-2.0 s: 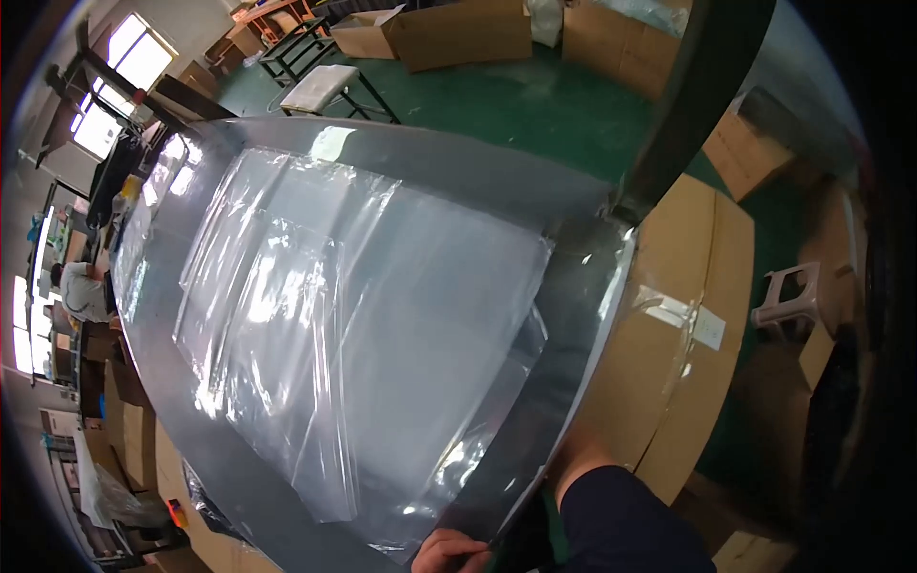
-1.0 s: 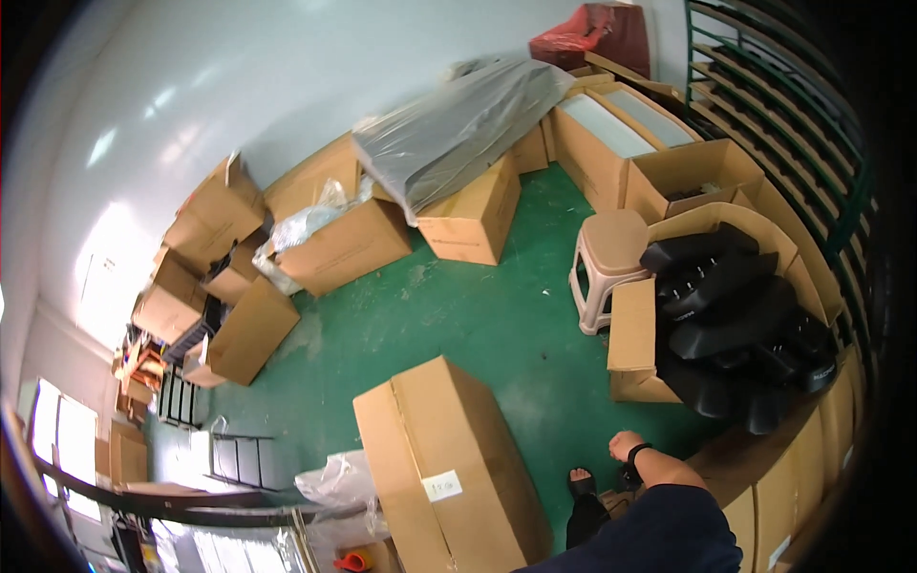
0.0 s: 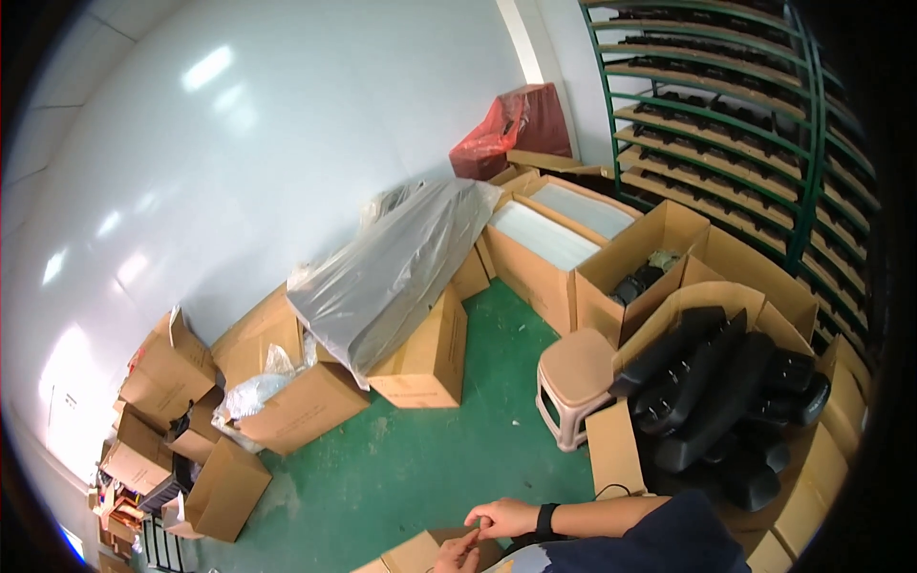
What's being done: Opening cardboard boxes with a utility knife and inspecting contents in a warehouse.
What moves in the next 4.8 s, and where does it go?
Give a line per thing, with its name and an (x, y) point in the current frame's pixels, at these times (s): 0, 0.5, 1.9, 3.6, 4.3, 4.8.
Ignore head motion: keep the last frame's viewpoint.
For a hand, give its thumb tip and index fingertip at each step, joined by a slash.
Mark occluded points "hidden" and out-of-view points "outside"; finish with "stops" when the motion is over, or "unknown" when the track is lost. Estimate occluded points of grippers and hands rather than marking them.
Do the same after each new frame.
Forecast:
clear plastic bag of oranges: hidden hidden (604, 310) (591, 298) (582, 329) (578, 331)
left hand: (471, 547)/(466, 528) (423, 438)/(404, 405) (590, 318)/(590, 318) (581, 289)/(570, 289) (553, 324)/(560, 325) (549, 315)/(537, 323)
right hand: (480, 536)/(472, 525) (509, 391)/(508, 379) (530, 335)/(540, 337) (537, 330)/(561, 338) (553, 351)/(571, 343) (553, 348)/(561, 341)

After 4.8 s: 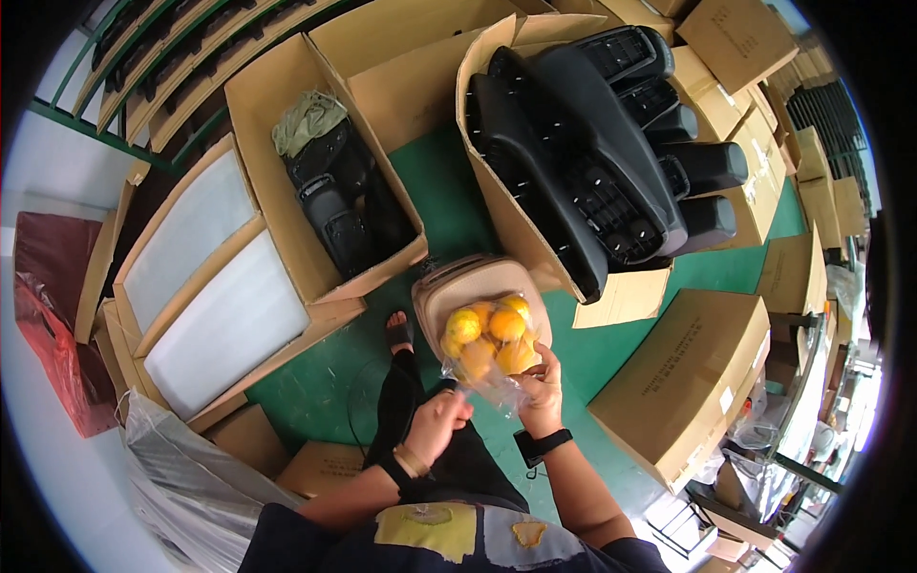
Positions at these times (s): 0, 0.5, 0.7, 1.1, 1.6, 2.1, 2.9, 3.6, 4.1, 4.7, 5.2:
clear plastic bag of oranges: (487, 341) (489, 340) (487, 340) (485, 341) (494, 334) (489, 328) (492, 339) (494, 345) (505, 338) (512, 335) (501, 333)
small piece of clear tape: hidden hidden (553, 373) (566, 352) hidden hidden (584, 355) (535, 371) (516, 358) hidden hidden
left hand: (466, 399)/(474, 418) (505, 349)/(535, 367) (505, 363)/(505, 376) (488, 374)/(479, 379) (483, 393)/(475, 386) (487, 369)/(480, 323) (494, 344)/(504, 350) (476, 358)/(477, 356) (463, 369)/(475, 366) (469, 379)/(474, 378) (470, 365)/(463, 386)
right hand: (512, 387)/(508, 375) (515, 408)/(512, 404) (521, 419)/(523, 408) (515, 406)/(537, 368) (471, 367)/(466, 336) (477, 369)/(476, 342) (569, 381)/(593, 362) (543, 380)/(546, 370) (520, 374)/(524, 362) (482, 369)/(482, 348) (478, 378)/(480, 367)

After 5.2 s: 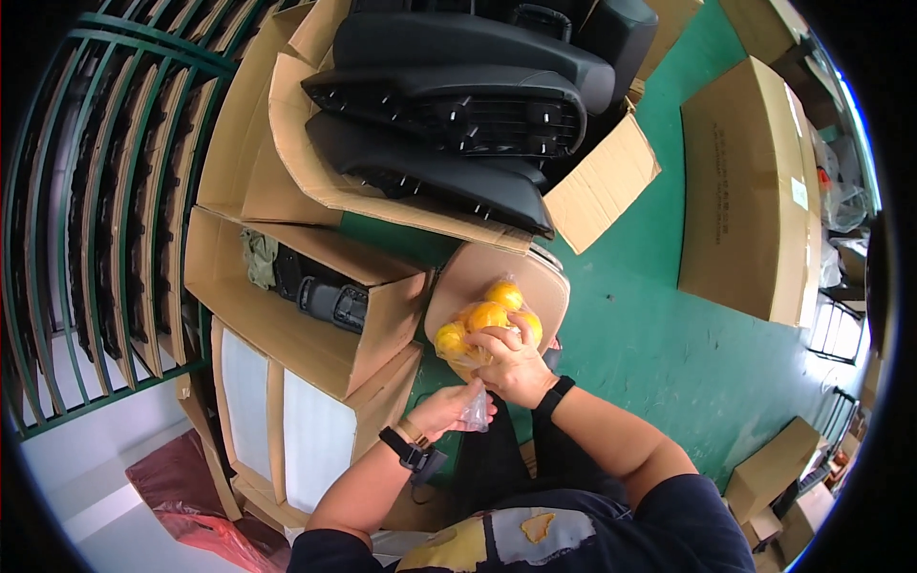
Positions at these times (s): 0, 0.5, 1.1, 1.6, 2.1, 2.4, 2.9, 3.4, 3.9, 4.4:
left hand: (474, 379)/(488, 396) (476, 391)/(471, 387) (469, 395)/(467, 390) (468, 397)/(469, 390) (472, 397)/(469, 389) (471, 399)/(470, 389) (471, 394)/(470, 389) (467, 392)/(467, 388) (472, 385)/(457, 380) (471, 392)/(471, 372)
right hand: (488, 386)/(480, 378) (530, 353)/(527, 337) (513, 374)/(506, 367) (513, 373)/(505, 374) (502, 377)/(500, 377) (511, 379)/(510, 375) (505, 384)/(484, 371) (498, 391)/(491, 382) (490, 401)/(482, 387) (484, 389)/(482, 390)

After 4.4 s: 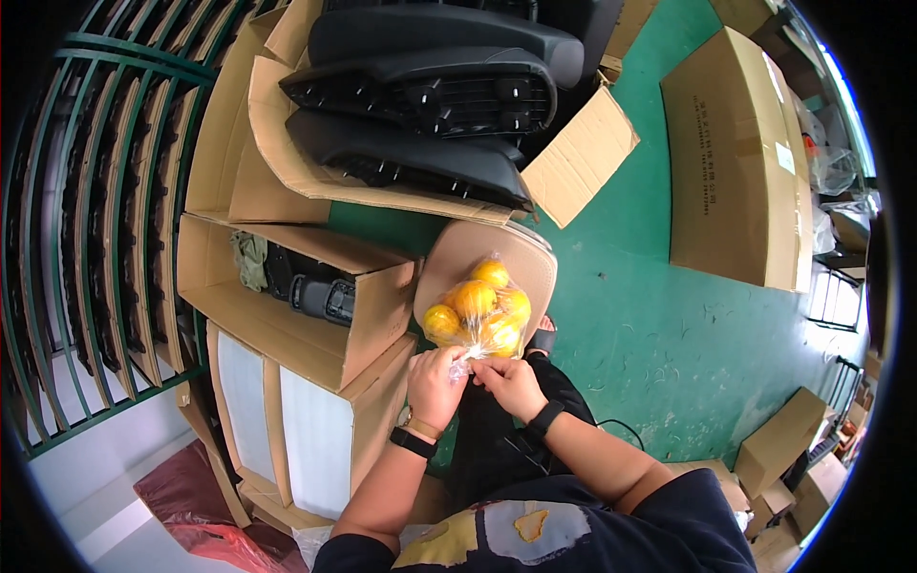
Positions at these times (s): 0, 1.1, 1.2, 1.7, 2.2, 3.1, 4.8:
clear plastic bag of oranges: (479, 311) (474, 315) (475, 315) (481, 316) (480, 314) (297, 307) hidden
left hand: (463, 372)/(462, 350) (467, 390)/(469, 370) (466, 389)/(467, 370) (470, 376)/(477, 366) (480, 351)/(484, 369) (299, 330)/(309, 335) (489, 361)/(487, 358)
right hand: (477, 368)/(475, 370) (476, 345)/(458, 356) (478, 346)/(464, 352) (520, 365)/(507, 372) (564, 377)/(559, 379) (566, 363)/(565, 366) (742, 373)/(741, 371)

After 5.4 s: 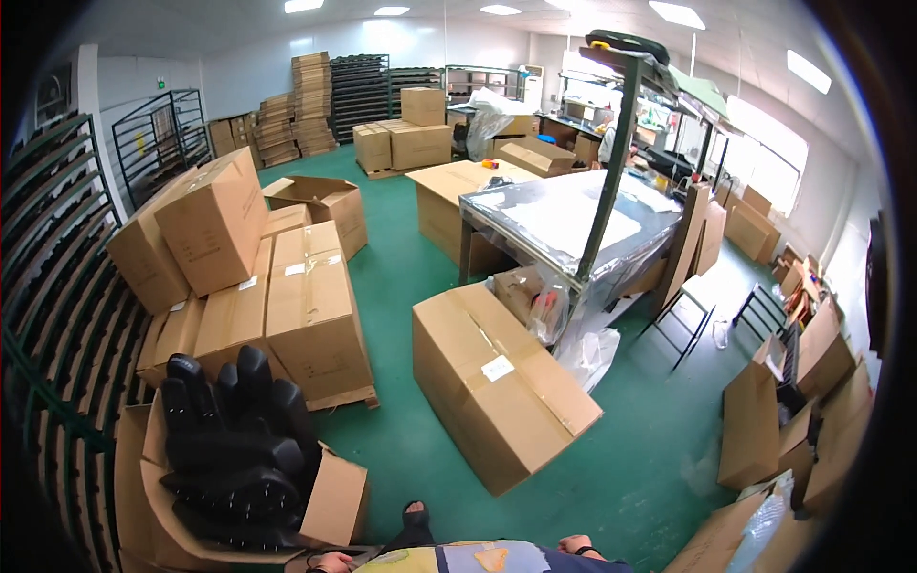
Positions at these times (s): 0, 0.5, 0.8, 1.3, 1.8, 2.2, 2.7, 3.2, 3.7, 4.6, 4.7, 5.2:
yellow utility knife: hidden (608, 41) (608, 41) (608, 41) (616, 45) (623, 43) (616, 355) (580, 457) (556, 479) (541, 427) (531, 398) (516, 391)
left hand: (348, 561)/(347, 557) (350, 499)/(351, 498) (353, 457)/(352, 458) (382, 375)/(380, 377) (392, 338)/(390, 343) (417, 319)/(415, 321) (410, 307)/(407, 310) (418, 341)/(417, 345) (415, 348)/(409, 351) (484, 364)/(492, 359) (492, 365)/(505, 363) (507, 367)/(511, 369)
right hand: (559, 540)/(557, 542) (571, 406)/(579, 396) (693, 240)/(696, 235) (630, 74)/(632, 53) (627, 49)/(625, 37) (633, 55)/(637, 52) (615, 369)/(611, 369) (580, 457)/(567, 475) (553, 475)/(553, 495) (532, 436)/(537, 439) (528, 407)/(529, 410) (511, 401)/(523, 397)

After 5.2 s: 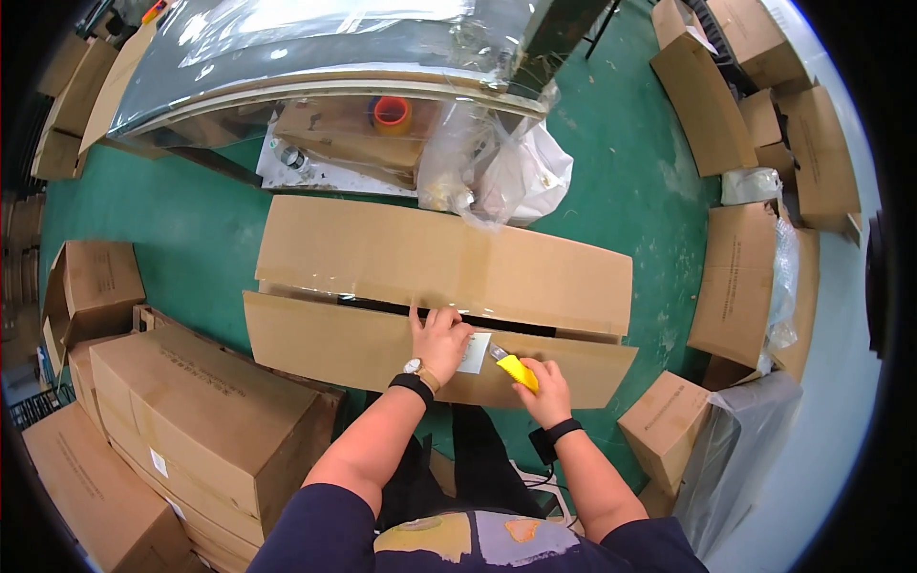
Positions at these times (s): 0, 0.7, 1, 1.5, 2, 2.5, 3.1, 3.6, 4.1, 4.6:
yellow utility knife: (516, 370) (516, 357) (513, 353) (512, 387) (480, 387) (506, 397) (461, 338) (441, 334) (463, 348) (460, 359)
long taped cardboard box: (444, 304) (450, 307) (448, 308) (448, 308) (449, 310) (449, 310) (442, 306) (436, 301) (435, 305) (422, 309)
white paper label: (473, 352) (476, 353) (472, 353) (463, 351) (465, 352) (451, 320) (435, 361) (418, 346) (321, 382) (174, 406)
left hand: (463, 336)/(470, 331) (472, 340)/(471, 334) (469, 343)/(467, 336) (458, 343)/(455, 335) (458, 344)/(455, 336) (432, 305)/(429, 307) (415, 355)/(418, 348) (396, 324)/(399, 332) (304, 362)/(312, 372) (156, 395)/(161, 401)
right hand: (520, 384)/(527, 362) (531, 368)/(526, 349) (533, 360)/(530, 342) (520, 398)/(525, 374) (485, 400)/(489, 382) (510, 408)/(515, 391) (471, 344)/(471, 332) (457, 344)/(455, 329) (468, 358)/(471, 343) (466, 369)/(470, 356)

